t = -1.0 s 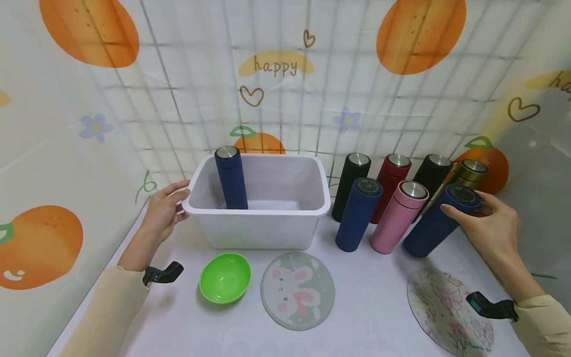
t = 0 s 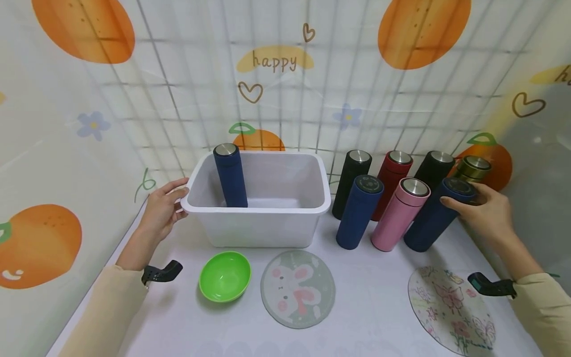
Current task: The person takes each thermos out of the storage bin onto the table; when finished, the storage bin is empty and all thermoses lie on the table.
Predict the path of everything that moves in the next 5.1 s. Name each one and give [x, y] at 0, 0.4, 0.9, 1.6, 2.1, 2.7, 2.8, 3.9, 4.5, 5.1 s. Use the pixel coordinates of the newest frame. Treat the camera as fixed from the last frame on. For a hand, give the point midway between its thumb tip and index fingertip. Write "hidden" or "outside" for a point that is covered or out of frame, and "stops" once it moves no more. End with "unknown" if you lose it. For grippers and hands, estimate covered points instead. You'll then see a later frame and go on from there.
right hand: [450, 192] [451, 194] [461, 190] [478, 175] [459, 162] [419, 151] [414, 153] [369, 165] [347, 165] [326, 165]

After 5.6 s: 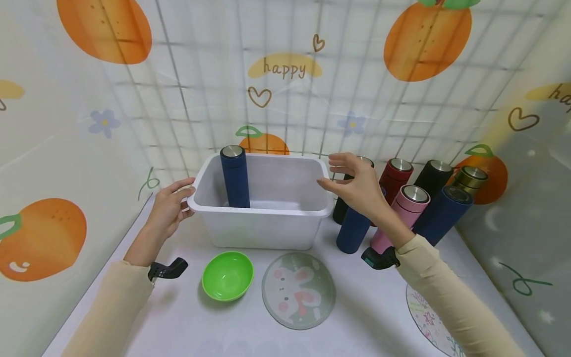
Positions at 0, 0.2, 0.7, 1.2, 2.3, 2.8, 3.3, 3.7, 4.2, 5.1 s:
right hand: [322, 169] [318, 169] [307, 167] [293, 167] [270, 166] [256, 163] [244, 159] [239, 157] [232, 156] [227, 161]

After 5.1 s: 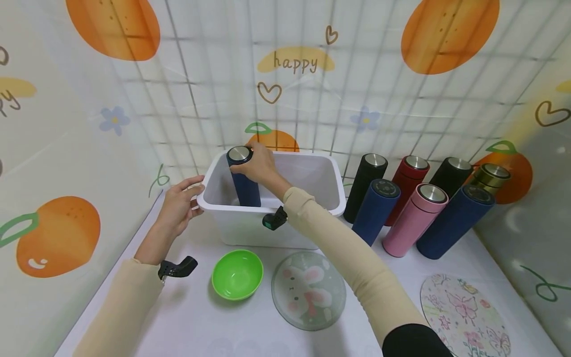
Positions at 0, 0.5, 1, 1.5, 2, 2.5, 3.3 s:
navy thermos with silver lid: [244, 178] [249, 178] [258, 172] [265, 167] [273, 164] [301, 148] [362, 152]
right hand: [236, 159] [243, 157] [254, 145] [261, 138] [273, 134] [305, 120] [388, 125]

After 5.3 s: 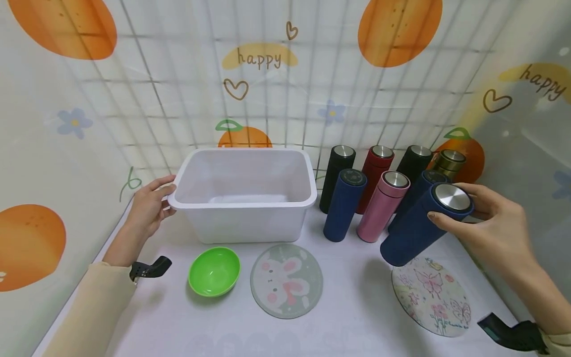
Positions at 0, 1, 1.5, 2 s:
navy thermos with silver lid: [423, 226] [457, 226] [459, 222] [460, 214]
right hand: [441, 201] [482, 199] [483, 196] [484, 189]

